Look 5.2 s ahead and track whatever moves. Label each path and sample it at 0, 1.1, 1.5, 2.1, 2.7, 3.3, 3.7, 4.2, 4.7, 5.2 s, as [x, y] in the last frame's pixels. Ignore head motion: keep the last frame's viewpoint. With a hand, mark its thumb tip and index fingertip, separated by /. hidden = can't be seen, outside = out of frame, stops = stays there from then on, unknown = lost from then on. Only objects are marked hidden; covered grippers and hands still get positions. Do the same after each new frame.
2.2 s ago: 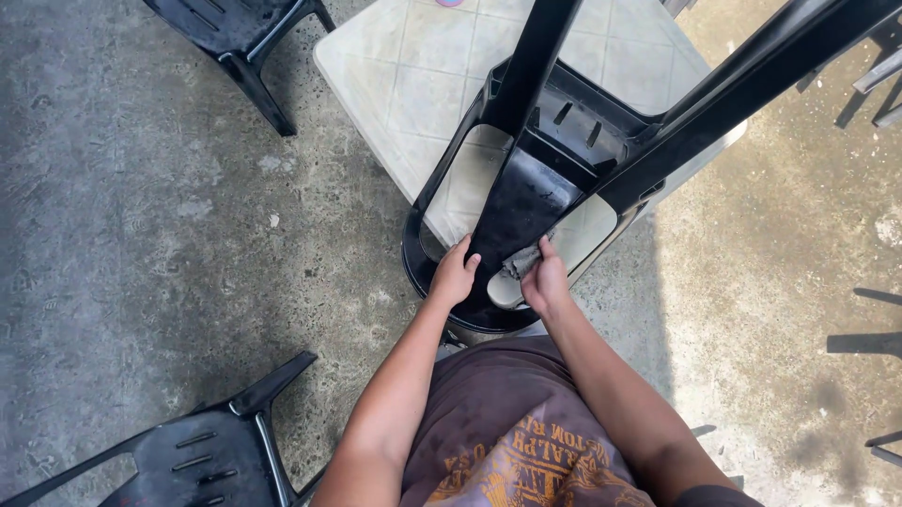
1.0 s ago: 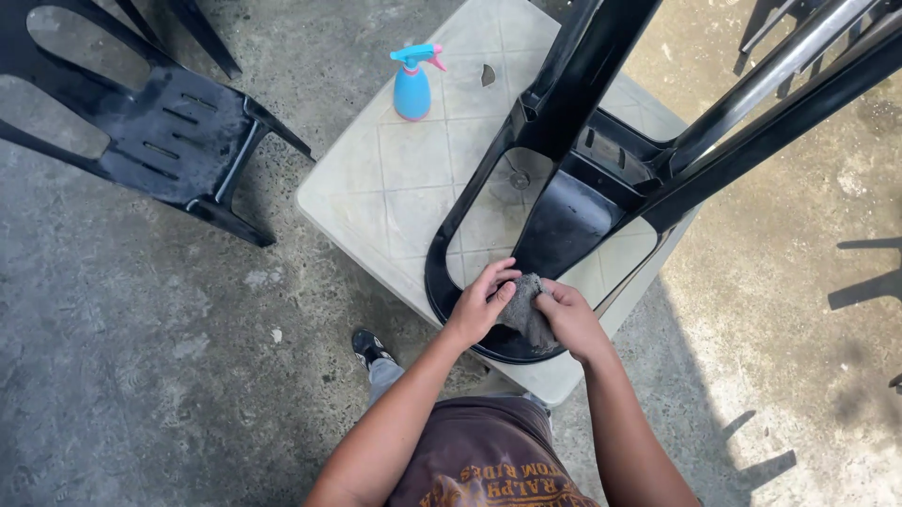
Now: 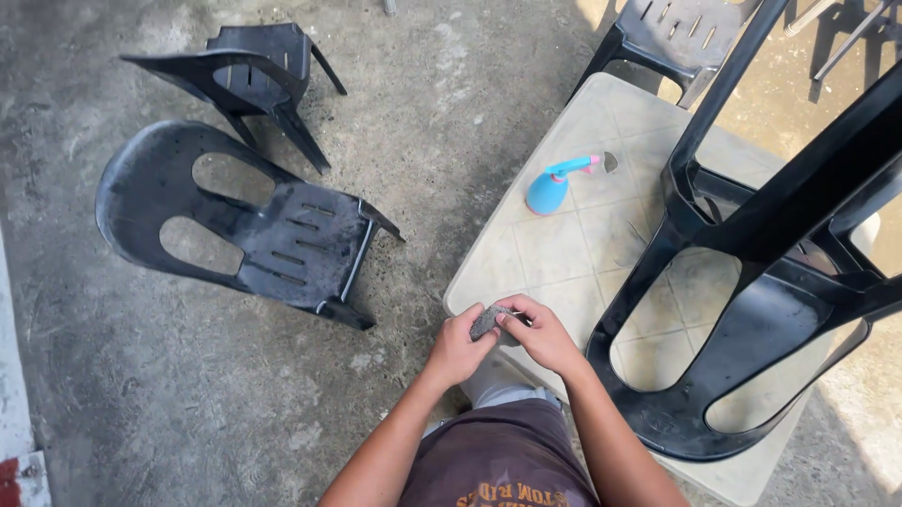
gray cleaning cloth: [489, 323] [514, 173] [512, 202] [507, 337] [452, 392] [503, 468] outside outside outside [768, 496]
blue spray bottle with pink nozzle: [550, 189] [524, 186] [509, 239] [527, 377] [441, 429] [487, 495] outside outside outside outside
left hand: [493, 331]/[477, 327] [512, 182]/[514, 174] [517, 194]/[509, 192] [512, 348]/[500, 339] [452, 404]/[446, 390] [500, 480]/[493, 463] outside outside outside outside/[759, 499]
right hand: [501, 318]/[493, 313] [497, 184]/[545, 170] [518, 227]/[553, 232] [533, 342]/[554, 327] [481, 396]/[492, 394] [537, 468]/[532, 466] outside outside outside [801, 501]/[793, 496]

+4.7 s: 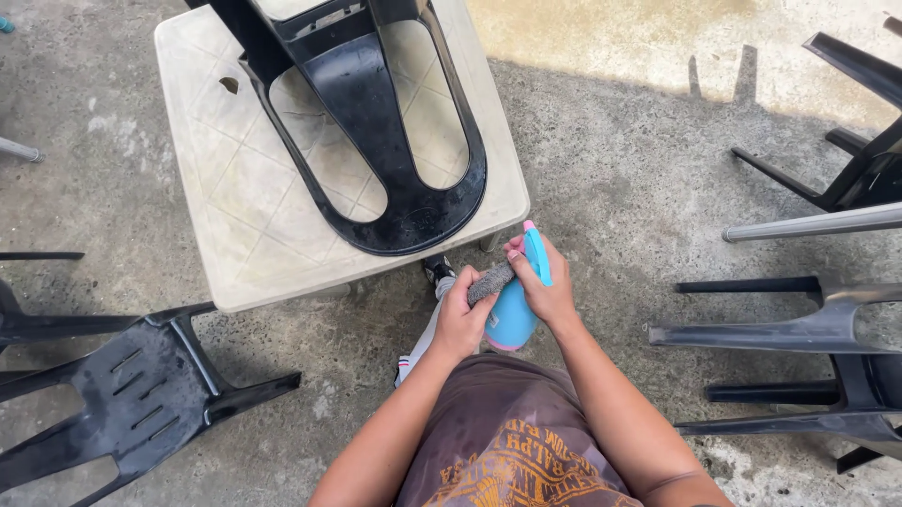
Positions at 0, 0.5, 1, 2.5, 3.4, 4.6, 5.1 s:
gray cleaning cloth: [489, 283] [490, 193] [514, 177] [471, 260] [408, 295] [337, 320] [218, 302]
blue spray bottle with pink nozzle: [516, 306] [514, 219] [548, 189] [508, 270] [435, 312] [350, 343] [245, 291]
left hand: [496, 294]/[484, 290] [497, 201]/[488, 201] [526, 184]/[513, 188] [481, 267]/[474, 266] [413, 306]/[404, 305] [337, 328]/[326, 319] [213, 303]/[223, 290]
right hand: [514, 252]/[514, 244] [510, 172]/[513, 174] [528, 138]/[525, 133] [481, 227]/[481, 226] [436, 257]/[433, 255] [328, 321]/[332, 293] [227, 283]/[225, 242]

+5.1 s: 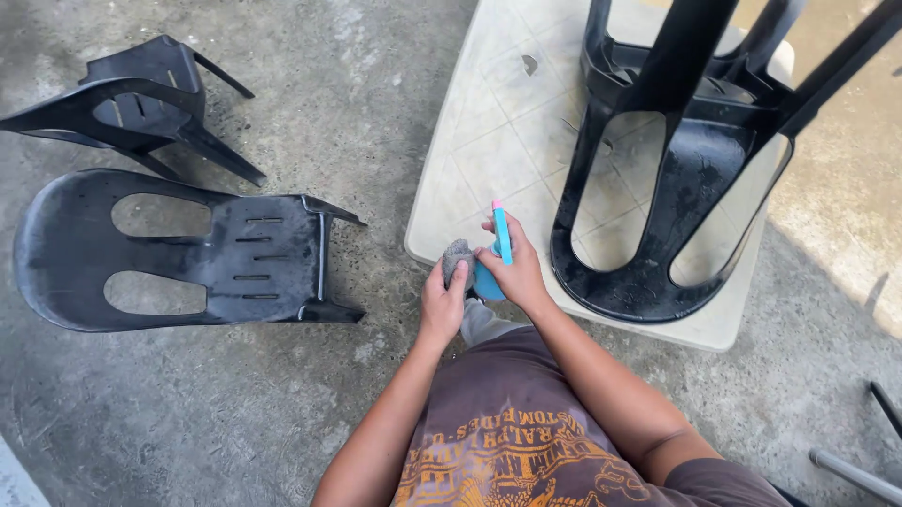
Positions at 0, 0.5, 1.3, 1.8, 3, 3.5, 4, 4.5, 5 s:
gray cleaning cloth: [457, 262] [426, 212] [401, 223] [488, 206] [607, 211] [659, 129] [684, 123] [680, 120] [679, 145]
blue spray bottle with pink nozzle: [492, 270] [442, 202] [448, 209] [440, 218] stops
left hand: [460, 264]/[461, 251] [433, 219]/[429, 210] [392, 219]/[406, 214] [466, 192]/[484, 175] [604, 175]/[597, 194] [618, 148]/[614, 135] [651, 156]/[633, 126] [633, 193]/[633, 171] [627, 205]/[623, 189]
right hand: [478, 252]/[494, 212] [442, 211]/[449, 180] [440, 197]/[473, 181] [513, 212]/[532, 191] [611, 199]/[590, 196] [632, 153]/[655, 114] [647, 149]/[682, 102] [657, 150]/[686, 97] [653, 182]/[673, 124]

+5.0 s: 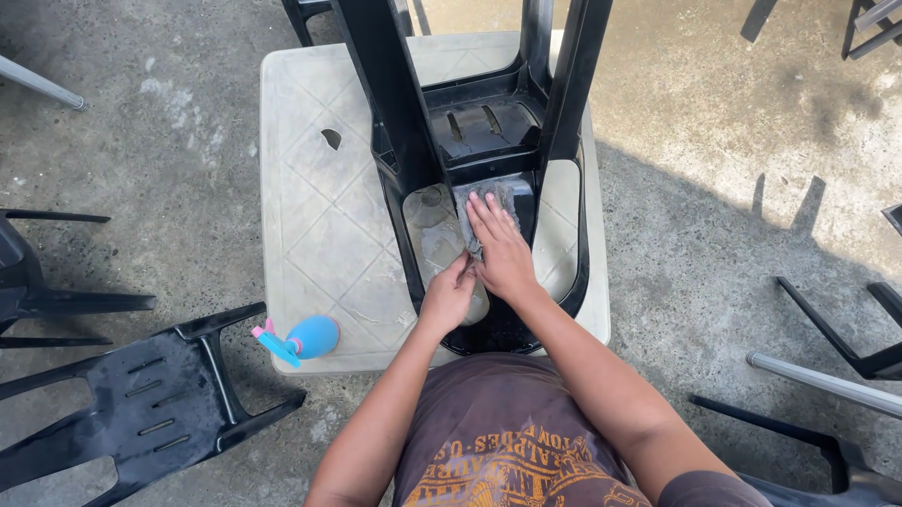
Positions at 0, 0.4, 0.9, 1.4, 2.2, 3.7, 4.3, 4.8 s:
gray cleaning cloth: [489, 214] [491, 220] [498, 270] [494, 219] [495, 270] [508, 285] [503, 310] [538, 306]
left hand: [471, 274]/[467, 251] [471, 278]/[470, 253] [490, 268]/[469, 227] [491, 270]/[469, 229] [479, 276]/[459, 239] [493, 302]/[474, 266] [497, 320]/[477, 293] [503, 322]/[482, 295]
right hand: [481, 254]/[474, 199] [479, 258]/[477, 203] [496, 313]/[486, 270] [480, 251]/[484, 204] [493, 306]/[481, 261] [513, 322]/[506, 276] [520, 332]/[491, 303] [549, 320]/[543, 296]

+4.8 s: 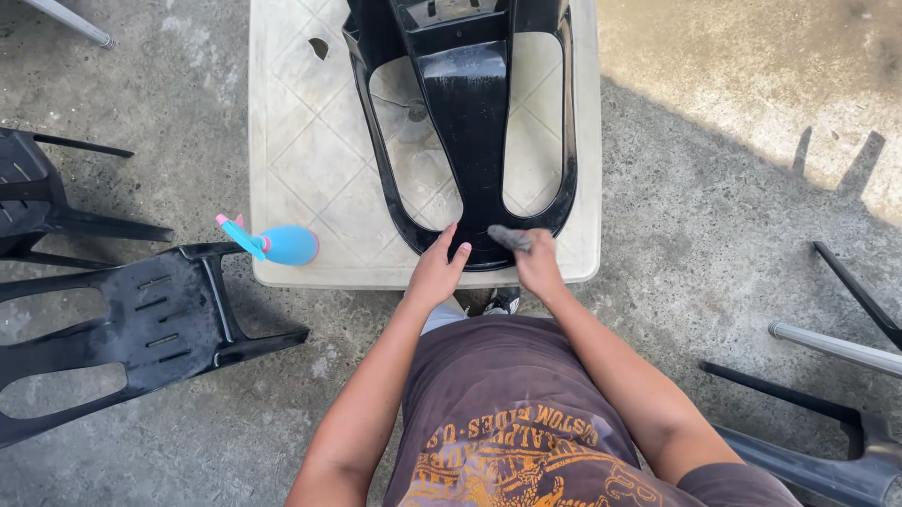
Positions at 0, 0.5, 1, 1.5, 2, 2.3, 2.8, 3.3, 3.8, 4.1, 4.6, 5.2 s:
black plastic chair: [459, 45] [459, 45] [459, 45] [459, 45] [459, 45] [459, 45] [459, 45] [459, 45] [459, 45] [441, 54] [451, 88] [428, 65]
gray cleaning cloth: [510, 238] [491, 257] [507, 226] [544, 210] [475, 172] [448, 229] [427, 76] [454, 89] [456, 210] [501, 164] [498, 186] [419, 181]
left hand: [466, 245]/[451, 222] [486, 256]/[470, 218] [492, 256]/[477, 221] [495, 255]/[494, 223] [486, 273]/[464, 231] [446, 239]/[420, 203] [427, 181]/[404, 144] [440, 189]/[427, 143] [429, 187]/[413, 160] [433, 180]/[443, 206] [438, 203]/[439, 223] [375, 170]/[364, 160]
right hand: [521, 252]/[516, 228] [490, 289]/[482, 267] [506, 243]/[513, 222] [551, 211]/[544, 207] [475, 165]/[472, 164] [447, 252]/[445, 231] [424, 107]/[427, 72] [451, 126]/[454, 75] [463, 241]/[455, 206] [509, 163]/[510, 153] [499, 173]/[490, 168] [430, 158]/[430, 152]

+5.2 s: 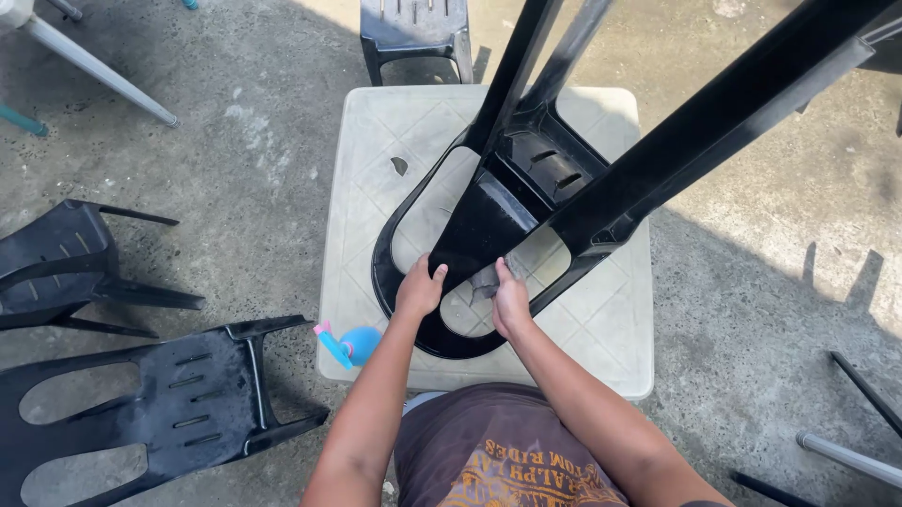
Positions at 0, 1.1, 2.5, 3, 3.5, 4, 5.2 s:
black plastic chair: [516, 186] [547, 194] [516, 187] stops
gray cleaning cloth: [488, 279] [523, 275] [459, 320] [453, 323] [507, 296] [448, 326] [497, 304]
left hand: [444, 265]/[429, 252] [457, 291]/[443, 248] [442, 318]/[444, 302] [447, 313]/[448, 302] stops
right hand: [502, 260]/[497, 252] [536, 256]/[528, 246] [446, 347]/[443, 319] [442, 353]/[442, 324] [507, 310]/[513, 301] [446, 347]/[449, 323] [489, 311]/[495, 303]

